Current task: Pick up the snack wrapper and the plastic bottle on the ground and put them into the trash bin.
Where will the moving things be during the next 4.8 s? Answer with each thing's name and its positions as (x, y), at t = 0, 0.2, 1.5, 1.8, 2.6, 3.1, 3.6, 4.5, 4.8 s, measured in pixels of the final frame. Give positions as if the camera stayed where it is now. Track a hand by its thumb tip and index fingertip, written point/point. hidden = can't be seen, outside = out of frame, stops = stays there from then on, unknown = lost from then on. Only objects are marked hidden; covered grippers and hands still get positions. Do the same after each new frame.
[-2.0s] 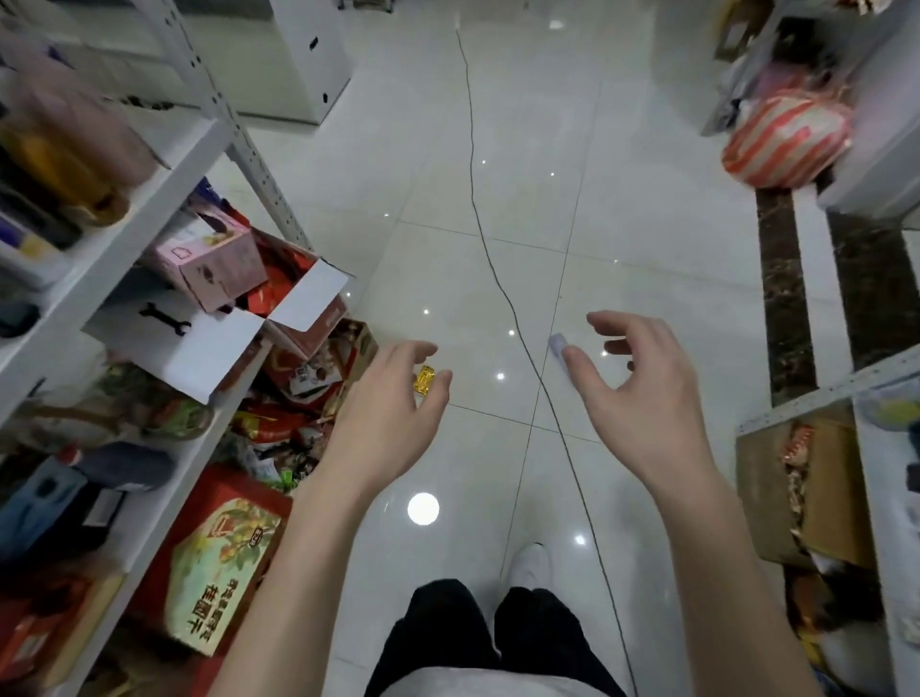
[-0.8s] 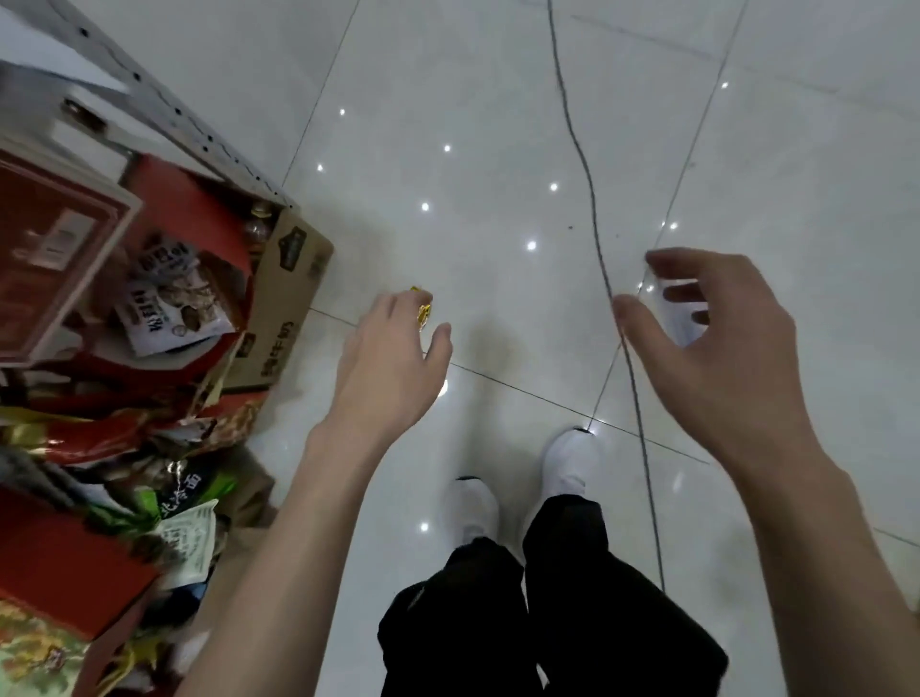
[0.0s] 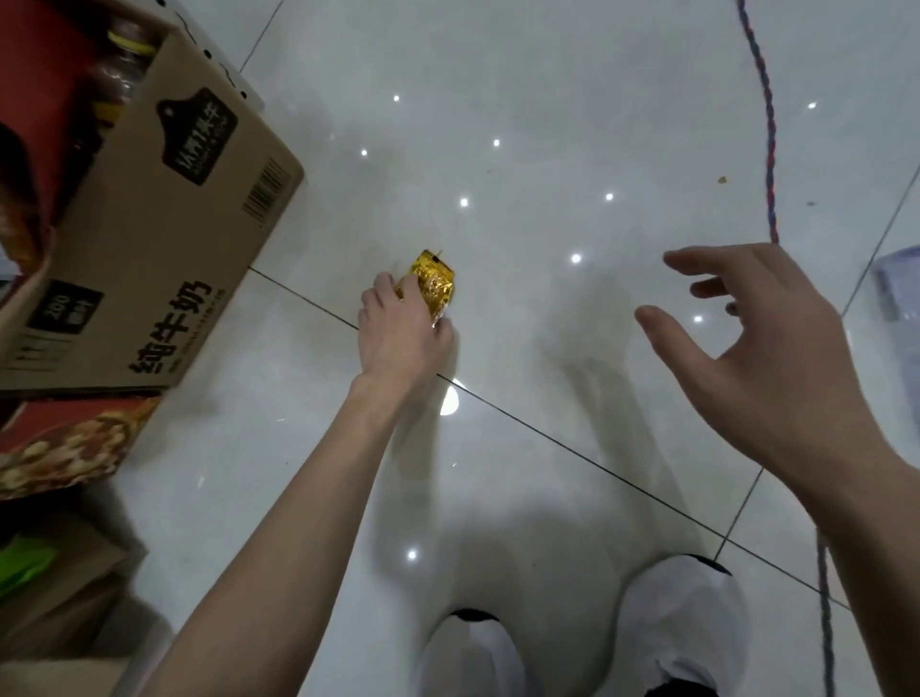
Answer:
gold foil snack wrapper: (430, 283) (443, 291) (913, 268) (879, 268) hidden hidden hidden hidden hidden
clear purple-tinted plastic bottle: (904, 309) (904, 309) (905, 334) (857, 326) hidden hidden hidden hidden hidden
left hand: (442, 320)/(407, 287) (447, 323)/(413, 282) outside outside unknown
right hand: (646, 312)/(665, 261) (636, 302)/(656, 251) outside outside unknown

